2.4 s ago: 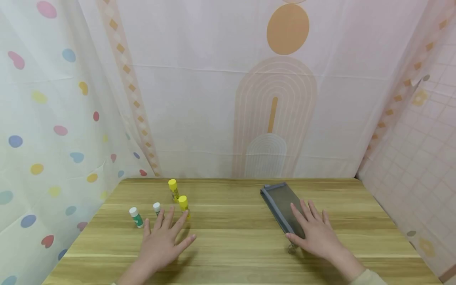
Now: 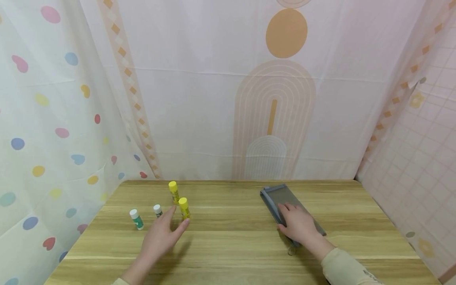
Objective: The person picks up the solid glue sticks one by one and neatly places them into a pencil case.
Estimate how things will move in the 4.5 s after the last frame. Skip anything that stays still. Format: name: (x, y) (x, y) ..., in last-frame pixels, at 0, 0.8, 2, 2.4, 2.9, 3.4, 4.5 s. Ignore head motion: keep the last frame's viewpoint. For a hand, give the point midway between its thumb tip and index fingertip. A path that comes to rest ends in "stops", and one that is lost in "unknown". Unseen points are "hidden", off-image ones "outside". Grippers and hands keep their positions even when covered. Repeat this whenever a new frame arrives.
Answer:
yellow glue stick: (185, 209) (185, 209) (185, 209) (185, 209) (185, 209) (186, 210) (209, 213)
left hand: (172, 210) (172, 210) (173, 205) (173, 204) (178, 205) (176, 205) (197, 206)

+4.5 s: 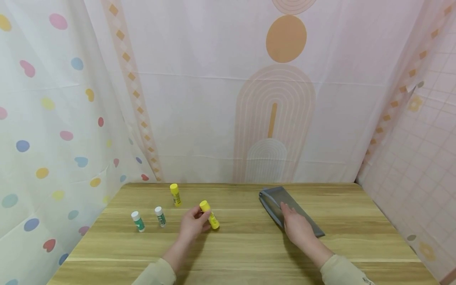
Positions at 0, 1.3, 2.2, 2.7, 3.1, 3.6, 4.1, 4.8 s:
yellow glue stick: (209, 215) (240, 219) (260, 216) (267, 213) (269, 211) (270, 210) (271, 210) (284, 200)
left hand: (198, 208) (228, 212) (249, 208) (255, 205) (257, 204) stops

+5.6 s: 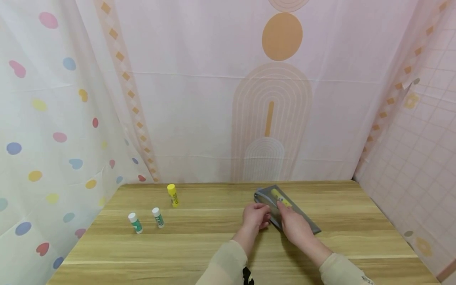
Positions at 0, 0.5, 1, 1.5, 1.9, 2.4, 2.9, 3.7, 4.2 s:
left hand: (258, 206) (251, 202) (245, 199) (243, 196) (236, 192) (220, 188) (204, 186) (180, 186) (168, 184)

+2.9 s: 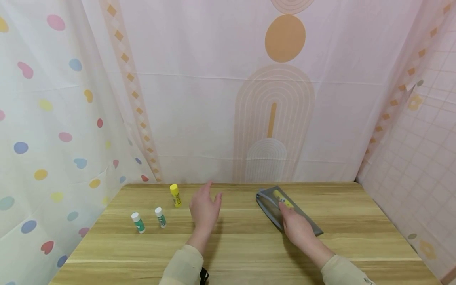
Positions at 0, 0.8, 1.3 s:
left hand: (207, 187) (182, 186) (170, 184)

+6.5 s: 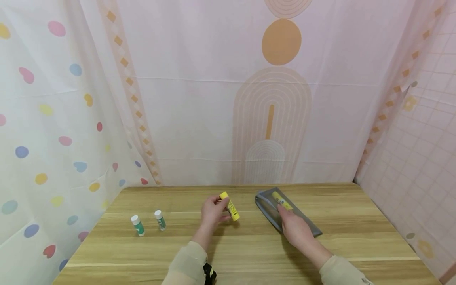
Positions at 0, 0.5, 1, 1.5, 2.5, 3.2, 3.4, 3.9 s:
yellow glue stick: (230, 207) (244, 208) (258, 211) (263, 213) (270, 213) (281, 203) stops
left hand: (217, 198) (231, 199) (244, 202) (249, 204) (254, 203) stops

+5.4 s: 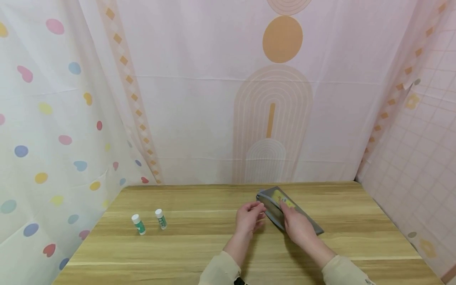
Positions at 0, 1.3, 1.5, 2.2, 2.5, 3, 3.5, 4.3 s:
left hand: (252, 203) (246, 202) (243, 202) (214, 208) (200, 210) (178, 210) (154, 207) (149, 210)

